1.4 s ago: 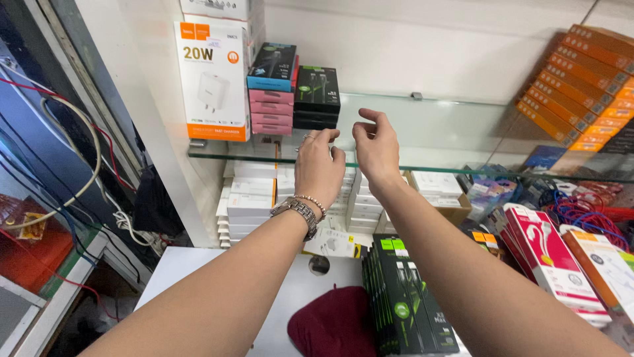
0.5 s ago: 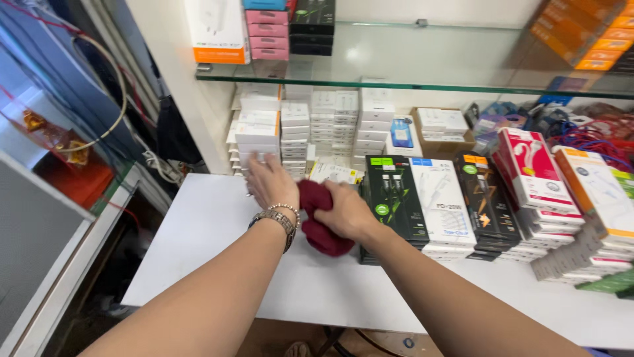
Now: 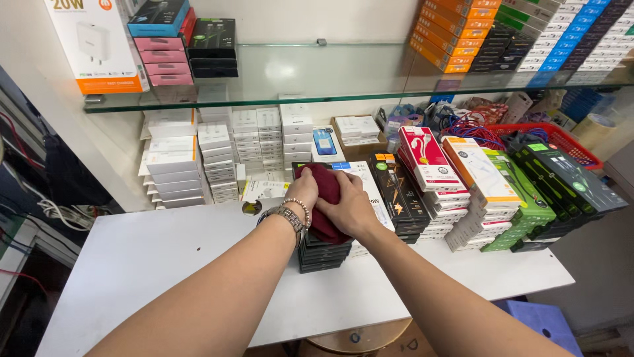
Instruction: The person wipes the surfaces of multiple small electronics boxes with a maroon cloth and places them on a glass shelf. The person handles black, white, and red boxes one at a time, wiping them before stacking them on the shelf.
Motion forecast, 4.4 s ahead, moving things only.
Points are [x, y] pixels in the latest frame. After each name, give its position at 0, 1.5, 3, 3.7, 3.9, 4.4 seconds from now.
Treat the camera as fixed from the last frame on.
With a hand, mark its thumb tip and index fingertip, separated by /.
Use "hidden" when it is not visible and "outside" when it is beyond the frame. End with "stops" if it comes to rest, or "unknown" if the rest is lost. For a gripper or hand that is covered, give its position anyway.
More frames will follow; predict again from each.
maroon cloth: [325, 198] [232, 189] [273, 260] stops
black and green cable box: [317, 213] [173, 179] [218, 54] [201, 20] [204, 17] [209, 23]
left hand: [306, 168]/[308, 186] [158, 171]/[180, 175] [206, 103]/[188, 90] [201, 48]/[194, 36] [220, 67]/[212, 41] [227, 64]/[229, 50]
right hand: [313, 203]/[331, 171] [210, 211]/[221, 178] [241, 91]/[244, 76] [224, 48]/[231, 33] [223, 38]/[227, 21] [246, 36]/[248, 25]

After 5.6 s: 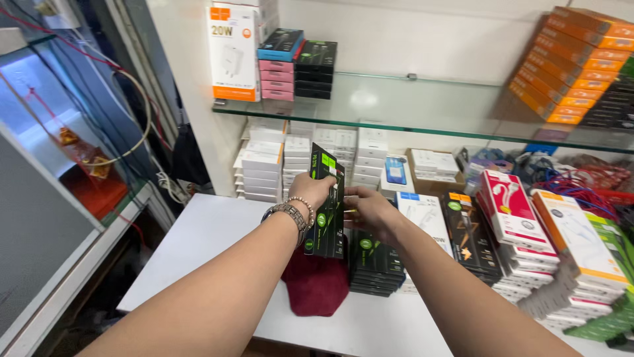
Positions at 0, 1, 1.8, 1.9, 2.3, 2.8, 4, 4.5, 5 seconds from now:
maroon cloth: [317, 283] [275, 165] [321, 178] [320, 183] [313, 174] [303, 191] [324, 268] stops
black and green cable box: [326, 203] [287, 209] [294, 189] [288, 193] [275, 205] [246, 181] [281, 169] [317, 68] [315, 44]
left hand: [335, 180]/[330, 184] [238, 136]/[269, 144] [296, 194]/[300, 187] [295, 195]/[298, 189] [291, 191]/[291, 184] [204, 179]/[216, 184] [280, 159]/[282, 157] [296, 100]/[289, 92] [302, 61]/[297, 66]
right hand: [348, 202]/[341, 197] [249, 162]/[262, 145] [308, 160]/[315, 157] [308, 159]/[311, 155] [299, 159]/[310, 154] [283, 175]/[297, 160] [297, 198]/[290, 179] [328, 88]/[332, 81] [325, 67]/[332, 51]

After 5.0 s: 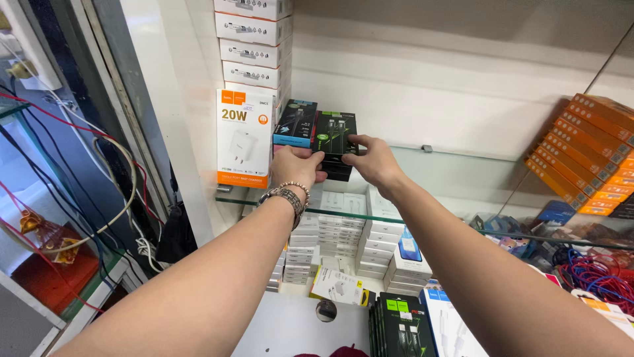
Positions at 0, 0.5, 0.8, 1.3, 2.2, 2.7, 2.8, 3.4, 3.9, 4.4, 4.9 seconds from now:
maroon cloth: [345, 353] [345, 353] [345, 353] [345, 353] [345, 353] outside outside [337, 268] [305, 247] [313, 294] [293, 255]
black and green cable box: [407, 328] [407, 328] [407, 328] [407, 328] [413, 344] [291, 314] [280, 316] [269, 323] [257, 334] [267, 298] [308, 344]
left hand: [321, 154]/[314, 157] [327, 146]/[335, 163] [342, 167]/[351, 175] [387, 264]/[388, 267] [409, 329]/[405, 325] [296, 307]/[294, 287] [289, 304]/[280, 285] [283, 304]/[287, 286] [279, 305]/[280, 284] [245, 254]/[255, 249] [275, 253]/[295, 254]
right hand: [345, 159]/[351, 139] [343, 149]/[349, 132] [370, 150]/[375, 139] [429, 253]/[421, 255] [433, 353]/[433, 330] outside outside [336, 287]/[326, 261] [312, 272]/[306, 258] [309, 326]/[317, 305] [289, 322]/[301, 288]

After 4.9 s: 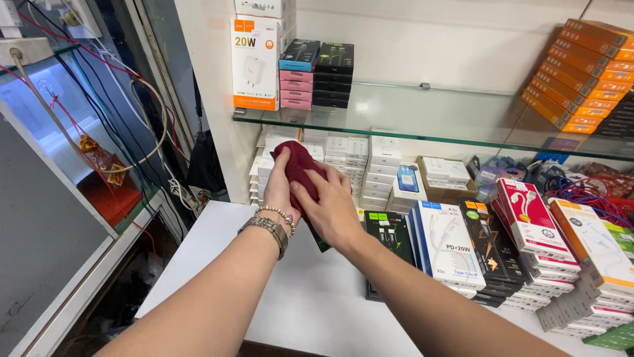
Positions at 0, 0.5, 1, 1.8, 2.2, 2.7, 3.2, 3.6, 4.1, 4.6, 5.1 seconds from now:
maroon cloth: [301, 177] [314, 208] [307, 209] [338, 232] [342, 210] [329, 287] stops
black and green cable box: [312, 220] [311, 209] [300, 206] [284, 180] [293, 187] [287, 198] [342, 77] [338, 52] stops
left hand: [284, 150]/[301, 157] [297, 155]/[314, 166] [302, 163]/[310, 170] [260, 149]/[266, 152] [264, 171]/[271, 173] [286, 158]/[284, 168] [322, 95]/[313, 74] [335, 74]/[334, 57] [330, 62]/[335, 55] [339, 72]/[341, 56] [384, 213]/[373, 220]
right hand: [296, 188]/[305, 170] [309, 232]/[315, 211] [301, 228]/[309, 204] [329, 215]/[333, 200] [353, 186]/[353, 181] [322, 214]/[318, 209] [359, 107]/[357, 101] [355, 58]/[357, 60] [346, 64]/[355, 54] [369, 66]/[372, 61] [411, 196]/[406, 199]

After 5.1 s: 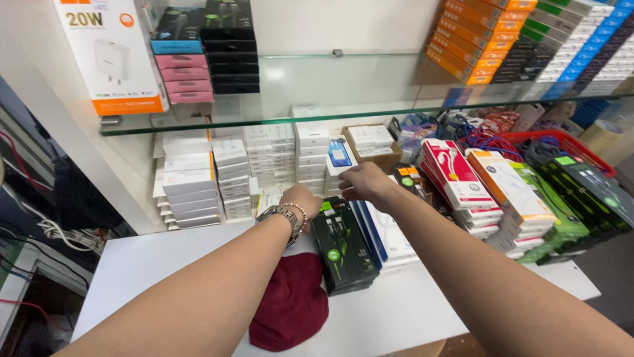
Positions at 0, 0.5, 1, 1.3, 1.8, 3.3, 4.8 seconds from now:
maroon cloth: [290, 302] [290, 302] [282, 254] [246, 168] [260, 184] [248, 209] [283, 269]
black and green cable box: [344, 241] [305, 218] [205, 218] [230, 208] [224, 203] [194, 181] [241, 83]
left hand: [320, 199]/[311, 208] [298, 201]/[294, 205] [216, 209]/[213, 202] [250, 214]/[247, 207] [190, 161]/[205, 170] [160, 160]/[205, 157] [234, 120]/[230, 111]
right hand: [343, 173]/[339, 178] [340, 208]/[335, 200] [275, 260]/[276, 235] [242, 173]/[252, 158] [260, 199]/[264, 171] [241, 218]/[241, 212] [273, 127]/[264, 107]

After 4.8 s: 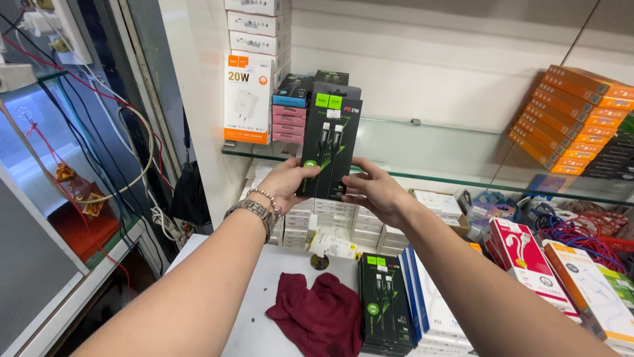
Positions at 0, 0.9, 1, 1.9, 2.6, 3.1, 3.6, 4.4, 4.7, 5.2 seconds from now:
maroon cloth: [317, 314] [317, 314] [317, 314] [317, 314] [317, 314] [317, 314] [317, 314] [305, 313] [325, 271] [343, 217]
black and green cable box: [330, 142] [333, 83] [333, 82] [334, 83] [334, 83] hidden hidden hidden hidden hidden
black and green cable box: [385, 300] [385, 300] [385, 300] [385, 300] [385, 300] [378, 296] [373, 292] [283, 251] [271, 244] [312, 249]
left hand: [317, 168]/[315, 161] [328, 100]/[321, 84] [326, 99]/[322, 85] [353, 121]/[353, 125] [412, 241]/[404, 235] [374, 280]/[363, 281] [368, 281]/[360, 283] [281, 250]/[285, 248] [268, 242]/[269, 239] [302, 227]/[307, 226]
right hand: [346, 179]/[342, 163] [340, 103]/[348, 89] [341, 104]/[350, 88] [366, 125]/[373, 115] [421, 247]/[420, 240] [407, 296]/[409, 288] [384, 296]/[389, 293] [333, 351]/[326, 315] [333, 266]/[341, 260] [331, 216]/[350, 203]

